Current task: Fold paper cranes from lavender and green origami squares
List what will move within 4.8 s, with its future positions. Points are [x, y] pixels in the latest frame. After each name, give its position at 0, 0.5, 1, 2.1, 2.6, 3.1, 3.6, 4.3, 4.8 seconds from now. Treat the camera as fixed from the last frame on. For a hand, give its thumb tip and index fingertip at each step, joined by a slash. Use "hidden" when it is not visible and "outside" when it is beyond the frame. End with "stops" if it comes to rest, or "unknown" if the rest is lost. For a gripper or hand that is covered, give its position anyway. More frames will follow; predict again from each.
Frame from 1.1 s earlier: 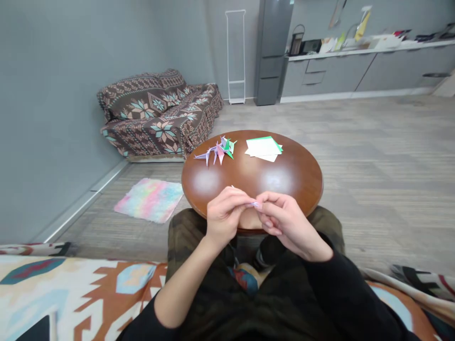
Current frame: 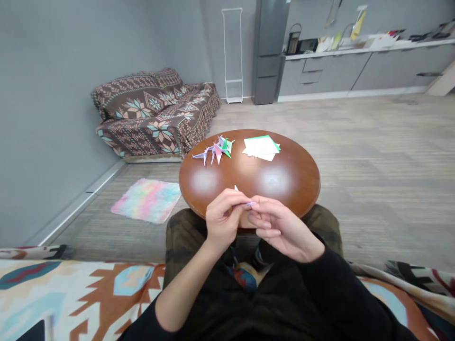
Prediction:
lavender paper crane: [250, 204] [243, 206] [242, 213] [247, 216] [253, 216] [249, 205] [252, 202] [250, 193] [249, 191]
left hand: [249, 203]/[253, 204] [247, 198]/[246, 201] [251, 199]/[247, 197] [255, 206]/[245, 202] [259, 210]/[251, 205] [249, 199]/[244, 196] [249, 200]/[249, 201] [252, 200]/[244, 198] [251, 198]/[246, 194]
right hand: [249, 206]/[255, 209] [259, 199]/[259, 205] [250, 202]/[252, 206] [250, 202]/[252, 204] [258, 200]/[259, 201] [249, 204]/[253, 207] [254, 201]/[258, 206] [250, 201]/[254, 196] [249, 198]/[260, 190]

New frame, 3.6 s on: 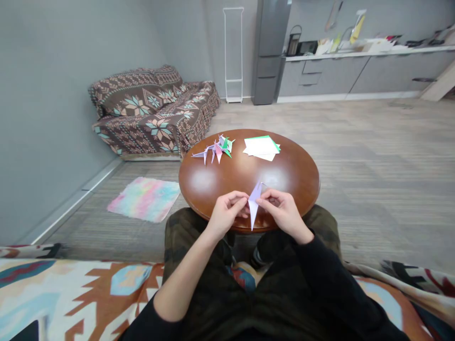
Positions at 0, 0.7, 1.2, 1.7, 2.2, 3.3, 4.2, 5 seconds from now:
lavender paper crane: [254, 202] [252, 192] [250, 191] [247, 195] [217, 159] [209, 152] [211, 158] [211, 158]
pale green origami square: [259, 152] [259, 152] [259, 152] [259, 152] [259, 152] [259, 152] [255, 155] [245, 184]
left hand: [251, 200]/[250, 200] [254, 199]/[246, 197] [252, 197]/[248, 193] [247, 196]/[244, 195] [216, 156]/[216, 156] [208, 152]/[212, 143] [246, 163]/[248, 158] [237, 186]/[236, 178]
right hand: [256, 200]/[260, 205] [252, 201]/[255, 196] [251, 197]/[261, 190] [247, 197]/[245, 194] [247, 162]/[243, 162] [258, 153]/[258, 151] [261, 152]/[262, 149] [255, 171]/[254, 166]

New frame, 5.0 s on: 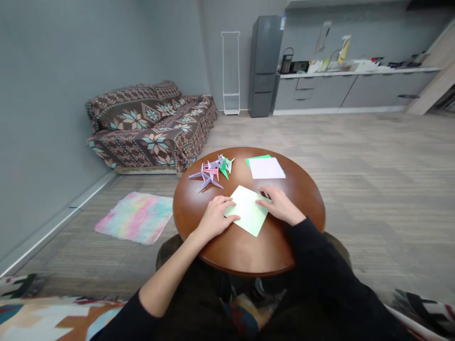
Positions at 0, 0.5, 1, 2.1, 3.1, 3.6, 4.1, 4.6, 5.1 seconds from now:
pale green origami square: [247, 209] [249, 218] [251, 218] [251, 237] [257, 248] [238, 224] [238, 225] [260, 232] [269, 235]
left hand: [239, 217]/[238, 207] [237, 216]/[234, 200] [234, 218]/[236, 216] [239, 216]/[236, 216] [241, 219]/[234, 226] [217, 203]/[208, 210] [223, 203]/[217, 207] [240, 223]/[239, 225] [230, 227]/[231, 228]
right hand: [257, 199]/[256, 192] [263, 216]/[265, 203] [267, 218]/[268, 206] [250, 223]/[249, 226] [247, 226]/[246, 231] [263, 227]/[261, 232] [273, 217]/[270, 216] [264, 221]/[262, 228] [271, 225]/[271, 233]

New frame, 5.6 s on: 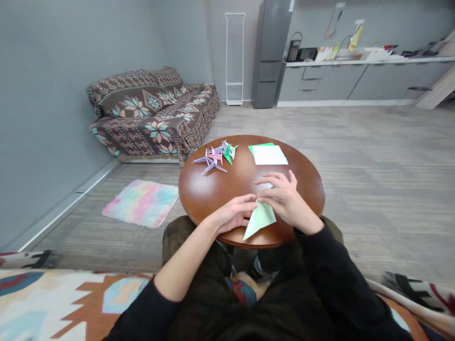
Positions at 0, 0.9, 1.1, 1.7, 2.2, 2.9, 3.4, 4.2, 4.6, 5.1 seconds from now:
pale green origami square: [260, 216] [252, 198] [256, 206] [252, 201] [254, 198] [260, 219] [262, 225] [245, 208] [248, 219] [249, 213]
left hand: [259, 206]/[266, 201] [245, 198]/[249, 180] [241, 200]/[243, 180] [241, 201]/[238, 189] [229, 186]/[232, 184] [251, 190]/[247, 192] [250, 193]/[249, 196] [225, 176]/[226, 177] [249, 204]/[248, 207] [249, 202]/[250, 207]
right hand: [259, 197]/[256, 203] [269, 198]/[276, 190] [273, 198]/[281, 192] [270, 202]/[272, 191] [280, 190]/[279, 194] [253, 193]/[253, 199] [251, 197]/[251, 200] [261, 204]/[260, 208] [261, 206]/[260, 211] [273, 203]/[272, 208]

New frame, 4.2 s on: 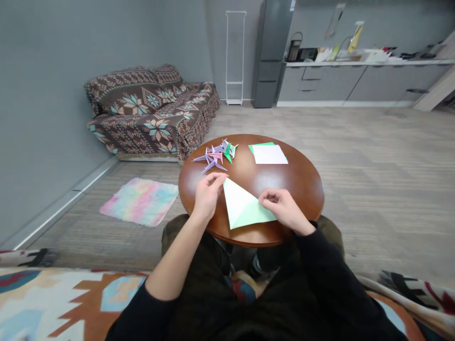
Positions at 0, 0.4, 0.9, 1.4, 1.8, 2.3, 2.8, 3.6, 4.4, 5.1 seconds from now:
pale green origami square: [245, 207] [248, 217] [249, 211] [258, 203] [260, 204] [277, 194] [263, 200] [259, 199] [259, 206] [268, 193]
left hand: [225, 174]/[225, 176] [249, 203]/[248, 206] [250, 200]/[250, 206] [255, 195]/[252, 198] [251, 200]/[250, 205] [241, 188]/[249, 194] [252, 191]/[240, 177] [247, 191]/[243, 184] [261, 203]/[259, 195] [262, 198]/[255, 196]
right hand: [261, 203]/[260, 206] [261, 205]/[260, 210] [273, 202]/[272, 207] [267, 192]/[264, 190] [263, 189]/[265, 192] [286, 173]/[283, 176] [272, 181]/[268, 178] [270, 194]/[268, 196] [262, 202]/[267, 203] [266, 195]/[269, 187]

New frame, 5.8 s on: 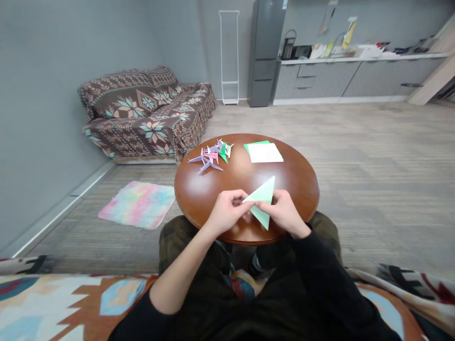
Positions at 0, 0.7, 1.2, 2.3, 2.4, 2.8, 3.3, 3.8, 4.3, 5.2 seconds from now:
pale green origami square: [262, 201] [256, 197] [257, 200] [258, 200] [248, 191] [257, 195] [252, 204] [253, 210] [250, 210] [256, 196]
left hand: [260, 204]/[254, 207] [252, 201]/[247, 205] [250, 208]/[248, 210] [248, 200]/[242, 203] [239, 194]/[234, 198] [247, 197]/[244, 203] [251, 197]/[247, 200] [254, 205]/[250, 206] [255, 205]/[253, 201] [248, 194]/[246, 196]
right hand: [255, 204]/[254, 204] [258, 200]/[258, 201] [258, 205]/[256, 206] [264, 204]/[264, 204] [272, 201]/[274, 202] [262, 192]/[264, 176] [254, 203]/[255, 204] [249, 218]/[252, 202] [252, 204]/[252, 200] [256, 200]/[253, 196]

